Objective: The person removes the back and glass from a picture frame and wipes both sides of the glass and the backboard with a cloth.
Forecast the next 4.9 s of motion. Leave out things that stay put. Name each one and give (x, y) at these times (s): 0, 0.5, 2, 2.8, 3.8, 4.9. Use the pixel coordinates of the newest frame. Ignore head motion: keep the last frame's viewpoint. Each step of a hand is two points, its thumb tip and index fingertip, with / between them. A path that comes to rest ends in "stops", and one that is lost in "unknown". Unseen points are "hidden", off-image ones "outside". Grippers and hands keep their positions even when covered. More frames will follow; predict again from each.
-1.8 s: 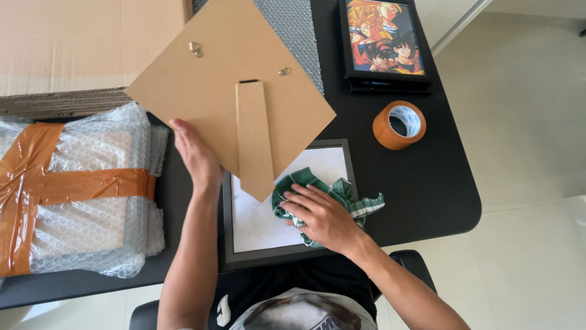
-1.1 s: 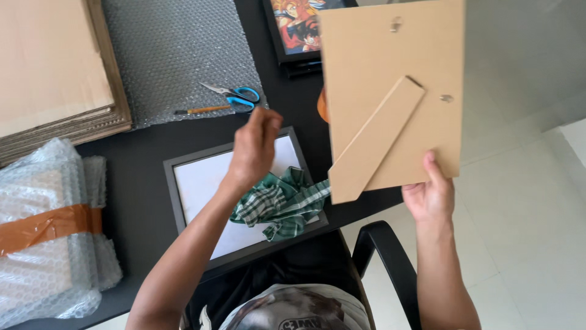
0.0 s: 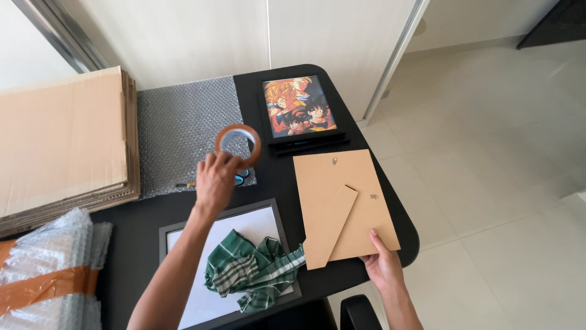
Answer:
brown frame backboard with stand: (344, 205) (333, 194) (302, 198) stops
green plaid cloth: (251, 268) (251, 268) (242, 270) (278, 201) stops
orange packing tape roll: (238, 146) (205, 143) (196, 151) stops
white paper sheet: (224, 266) (224, 266) (224, 266) (224, 266) (230, 246) (132, 242)
left hand: (241, 170)/(241, 161) (211, 159)/(206, 151) (225, 277)/(226, 269) (221, 281)/(210, 236) (181, 245)/(172, 229) (114, 245)/(77, 202)
right hand: (372, 231)/(375, 219) (358, 209)/(362, 210) (261, 272)/(256, 260) (231, 255)/(236, 220) (263, 217)/(270, 229) (241, 236)/(241, 222)

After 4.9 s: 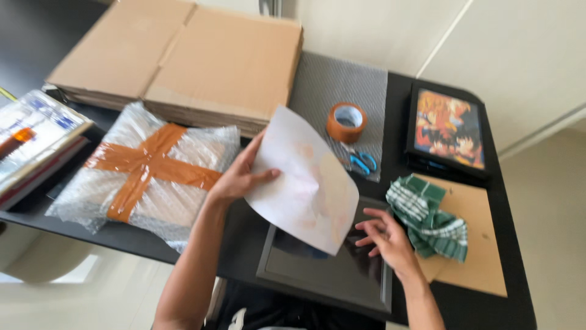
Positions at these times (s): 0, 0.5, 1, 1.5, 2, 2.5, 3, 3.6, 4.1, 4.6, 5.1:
white paper sheet: (304, 182) (270, 121) (234, 53) (225, 76) (240, 83) stops
gray picture frame: (328, 252) (328, 252) (328, 252) (328, 252) (328, 252) (328, 252) (329, 236) (333, 231) (330, 231) (316, 229) (305, 232)
clear glass pane: (328, 255) (328, 255) (328, 255) (328, 255) (328, 255) (328, 255) (336, 230) (341, 221) (349, 217) (313, 201) (372, 169)
left hand: (281, 175)/(273, 125) (228, 124)/(203, 76) (224, 107)/(208, 74) (247, 106)/(237, 95) (317, 157)/(318, 133) (303, 227)/(300, 218) (283, 231)/(265, 212) (276, 208)/(282, 203) (292, 209)/(293, 206) (252, 198)/(258, 195) (279, 164)/(303, 171)
right hand: (365, 224)/(365, 211) (307, 121)/(314, 105) (264, 61)/(264, 50) (267, 96)/(279, 82) (350, 158)/(352, 141) (391, 241)/(395, 228) (384, 240)/(399, 234) (394, 233)/(386, 235) (390, 228)/(382, 229) (394, 214)/(379, 225) (403, 223)/(390, 214)

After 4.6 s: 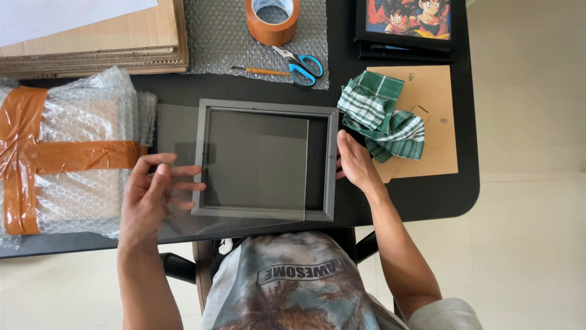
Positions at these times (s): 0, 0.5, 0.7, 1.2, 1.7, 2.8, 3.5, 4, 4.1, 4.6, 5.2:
green plaid cloth: (383, 116) (383, 116) (383, 116) (371, 110) (451, 134) (319, 156) (255, 127) (364, 92) (357, 69) (322, 79) (291, 80)
clear glass pane: (231, 163) (277, 130) (308, 120) (276, 131) (279, 125) (262, 97) (279, 119) (280, 137) (282, 131) (266, 124) (270, 122)
left hand: (164, 167)/(173, 158) (179, 115)/(217, 114) (193, 91)/(262, 89) (214, 122)/(228, 101) (227, 106)/(240, 93) (236, 95)/(251, 80) (237, 98)/(250, 82) (239, 99)/(260, 86) (238, 97)/(257, 83) (212, 88)/(237, 71) (218, 87)/(240, 73)
right hand: (343, 130)/(331, 141) (352, 142)/(338, 132) (377, 137)/(364, 127) (384, 144)/(388, 104) (487, 128)/(518, 121) (309, 154)/(289, 129) (258, 133)/(233, 114) (376, 96)/(353, 68) (373, 93)/(346, 49) (332, 95)/(298, 78) (296, 94)/(265, 81)

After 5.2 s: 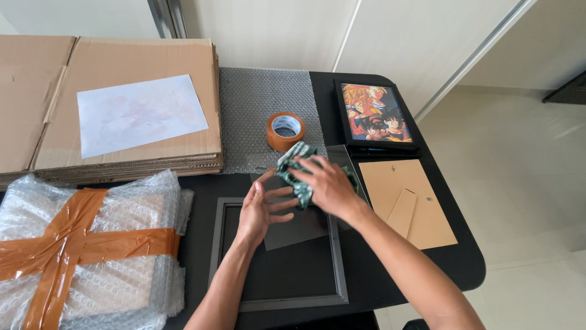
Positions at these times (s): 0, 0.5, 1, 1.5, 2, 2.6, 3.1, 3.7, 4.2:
green plaid cloth: (309, 174) (285, 183) (330, 148) (346, 178) (285, 208) (292, 203) (327, 167) (326, 168) (294, 167)
clear glass pane: (309, 196) (316, 198) (308, 193) (298, 193) (305, 191) (309, 197) stops
left hand: (256, 181)/(270, 172) (263, 187)/(269, 178) (257, 183)/(267, 173) (245, 179)/(258, 167) (251, 182)/(262, 172) (253, 184)/(262, 177) (249, 179)/(266, 170) (254, 181)/(270, 171) (244, 180)/(268, 172)
right hand: (316, 183)/(291, 175) (297, 190)/(266, 183) (337, 162)/(317, 141) (351, 185)/(328, 172) (294, 237)/(266, 212) (274, 252)/(266, 206) (305, 175)/(315, 166) (308, 176)/(305, 159) (281, 183)/(272, 164)

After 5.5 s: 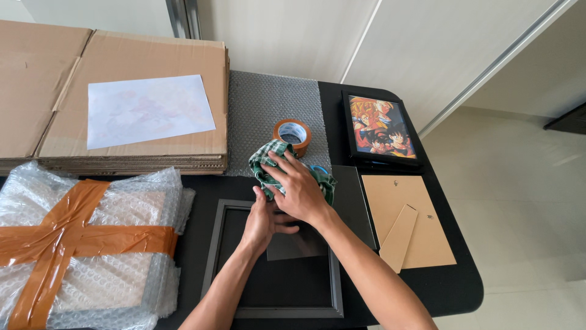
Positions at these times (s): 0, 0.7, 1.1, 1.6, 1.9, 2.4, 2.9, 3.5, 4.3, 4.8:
green plaid cloth: (286, 172) (327, 177) (292, 192) (327, 171) (296, 199) (333, 198) (326, 221) (318, 235) (383, 179) (343, 203)
clear glass pane: (316, 211) (311, 206) (300, 200) (304, 200) (304, 197) (297, 181) (291, 165) (290, 174) (305, 192) (306, 192)
left hand: (254, 184)/(288, 191) (272, 186)/(281, 177) (252, 183)/(269, 181) (249, 180)/(272, 171) (244, 185)/(265, 176) (236, 184)/(257, 167) (221, 187)/(244, 167) (228, 187)/(248, 167) (242, 183)/(266, 169) (243, 185)/(267, 171)
right hand: (270, 187)/(262, 167) (306, 190)/(308, 179) (279, 207)/(280, 194) (313, 180)/(308, 168) (283, 216)/(275, 202) (318, 205)/(318, 190) (311, 229)/(312, 220) (308, 242)/(307, 238) (371, 175)/(366, 169) (331, 204)/(320, 197)

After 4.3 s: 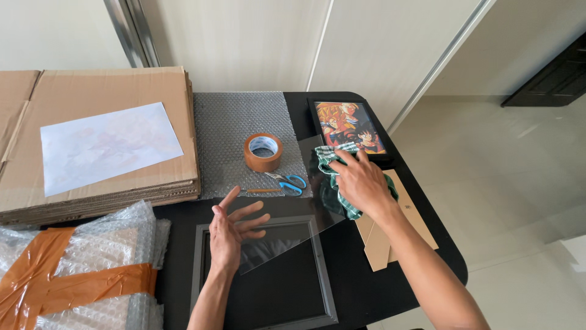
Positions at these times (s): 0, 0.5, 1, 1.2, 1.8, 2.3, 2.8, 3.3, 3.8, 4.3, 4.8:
green plaid cloth: (353, 179) (318, 208) (305, 196) (325, 187) (261, 218) (245, 238) (239, 247) (271, 225) (241, 261) (237, 221) (310, 205)
clear glass pane: (278, 204) (280, 203) (279, 201) (274, 203) (273, 205) (258, 207) (247, 219) (244, 236) (239, 213) (262, 220) (258, 218)
left hand: (212, 205)/(237, 187) (214, 207)/(238, 189) (210, 209)/(235, 189) (212, 209)/(238, 190) (202, 209)/(227, 200) (178, 218)/(205, 195) (165, 218)/(199, 206) (168, 246)/(205, 216) (157, 231)/(189, 207) (188, 231)/(218, 213) (180, 218)/(213, 199)
right hand: (340, 177)/(335, 171) (306, 211)/(294, 206) (295, 191)/(287, 180) (313, 170)/(307, 154) (249, 226)/(243, 220) (233, 245)/(223, 238) (225, 253)/(216, 243) (257, 224)/(254, 214) (234, 274)/(230, 269) (225, 215)/(217, 212) (295, 189)/(293, 177)

